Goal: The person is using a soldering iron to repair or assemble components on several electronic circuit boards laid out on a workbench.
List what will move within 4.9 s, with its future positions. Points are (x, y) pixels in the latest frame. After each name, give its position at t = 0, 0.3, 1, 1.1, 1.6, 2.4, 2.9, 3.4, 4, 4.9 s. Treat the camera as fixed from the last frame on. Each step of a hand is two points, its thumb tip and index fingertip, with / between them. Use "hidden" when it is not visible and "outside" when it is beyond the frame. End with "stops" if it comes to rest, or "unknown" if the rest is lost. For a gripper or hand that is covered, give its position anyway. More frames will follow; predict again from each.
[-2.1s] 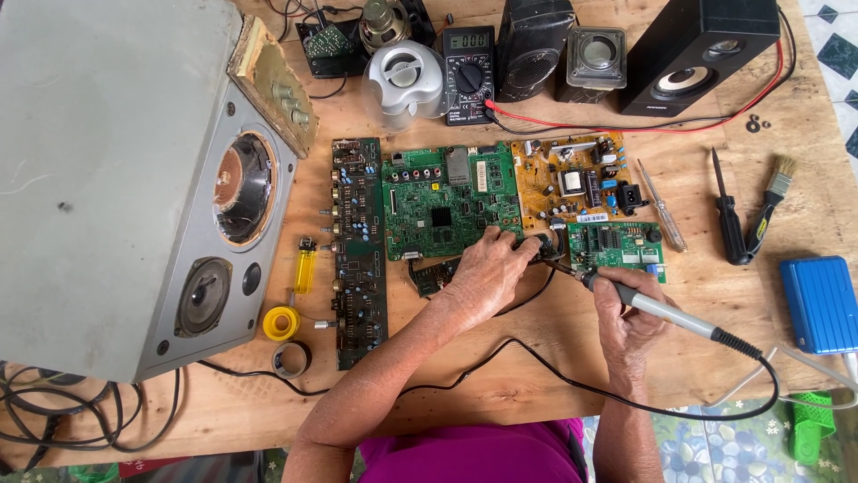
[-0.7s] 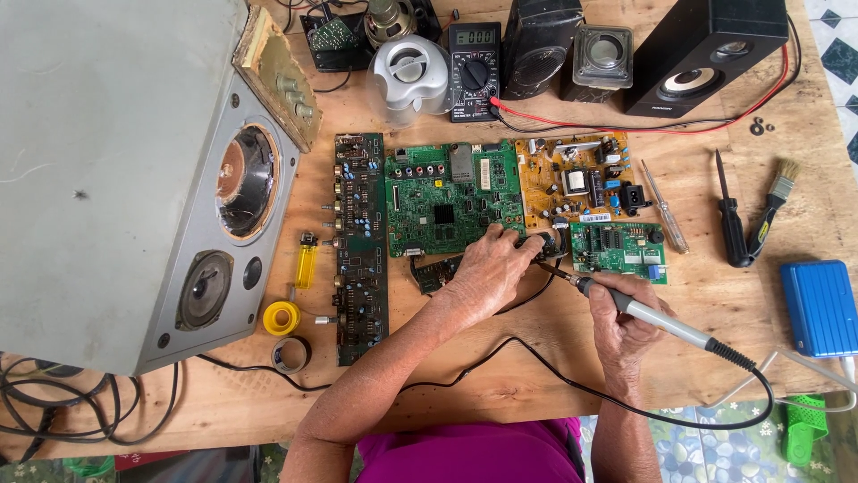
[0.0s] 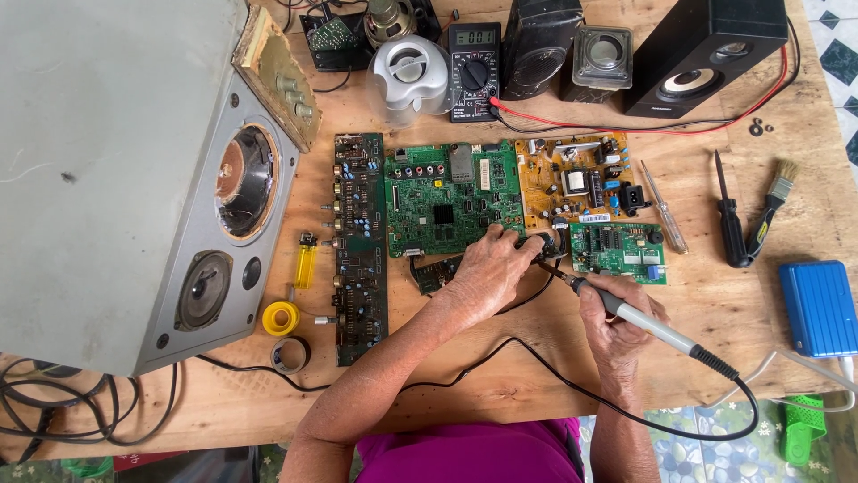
grey soldering iron: (643, 322) (643, 323) (653, 324) (652, 324) (647, 323) (661, 327) (652, 323) stops
right hand: (584, 280)/(593, 281) (582, 280)/(592, 282) (596, 282)/(602, 282) (594, 282)/(600, 282) (591, 283)/(597, 282) (606, 283)/(611, 285) (599, 281)/(602, 282) stops

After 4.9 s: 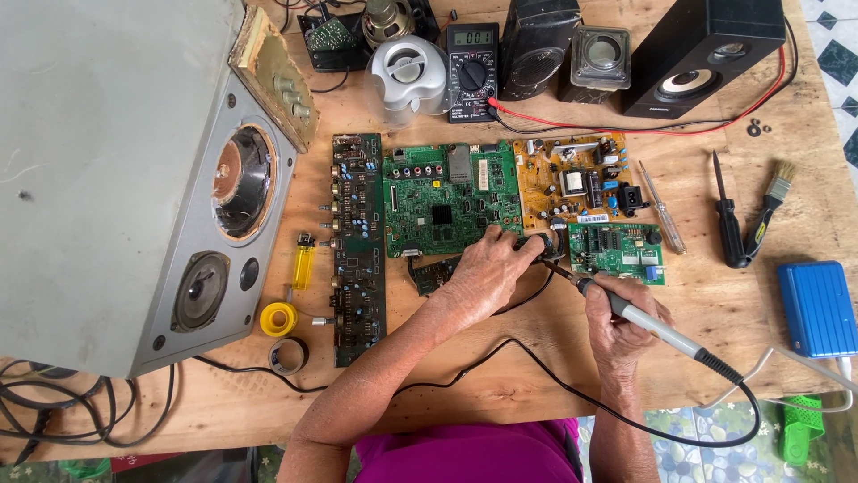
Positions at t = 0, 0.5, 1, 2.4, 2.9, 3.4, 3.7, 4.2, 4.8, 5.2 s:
grey soldering iron: (649, 323) (642, 325) (639, 324) (635, 326) (637, 326) (631, 324) (633, 320) (672, 324) (649, 304) (639, 326)
left hand: (508, 280)/(528, 252) (506, 280)/(530, 247) (506, 280)/(527, 248) (502, 277)/(520, 246) (501, 276)/(520, 245) (502, 276)/(520, 246) (504, 275)/(522, 247) (498, 285)/(523, 256) (497, 294)/(520, 260) (520, 310)/(528, 276)
right hand: (593, 280)/(601, 282) (581, 288)/(589, 286) (577, 287)/(586, 284) (574, 288)/(584, 283) (573, 287)/(584, 283) (568, 288)/(579, 283) (566, 288)/(578, 285) (637, 288)/(640, 283) (603, 267)/(609, 268) (594, 286)/(608, 276)

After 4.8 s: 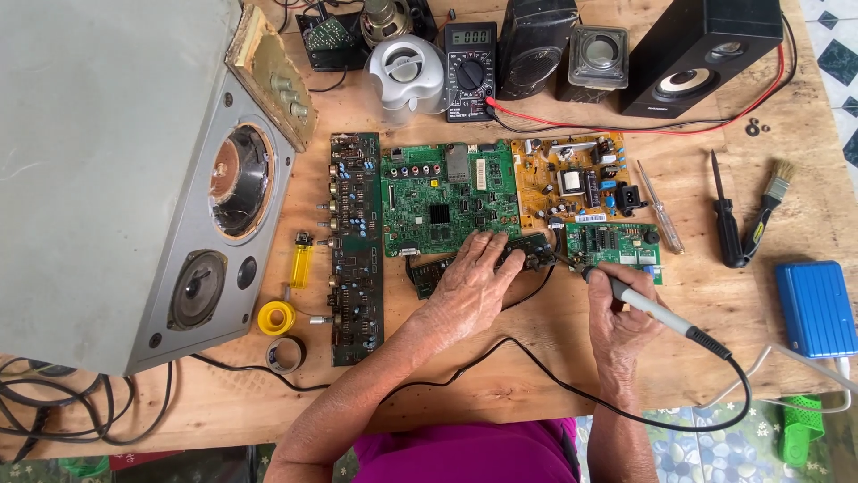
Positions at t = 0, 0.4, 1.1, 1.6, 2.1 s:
grey soldering iron: (643, 303) (634, 325) (710, 257) (694, 245) (691, 242)
left hand: (493, 293)/(516, 259) (515, 309)/(524, 275) (510, 358)/(513, 332) (489, 357)/(488, 333) (470, 364)/(466, 345)
right hand: (599, 266)/(605, 267) (589, 285)/(604, 275) (721, 261)/(702, 211) (708, 252)/(680, 211) (709, 251)/(676, 217)

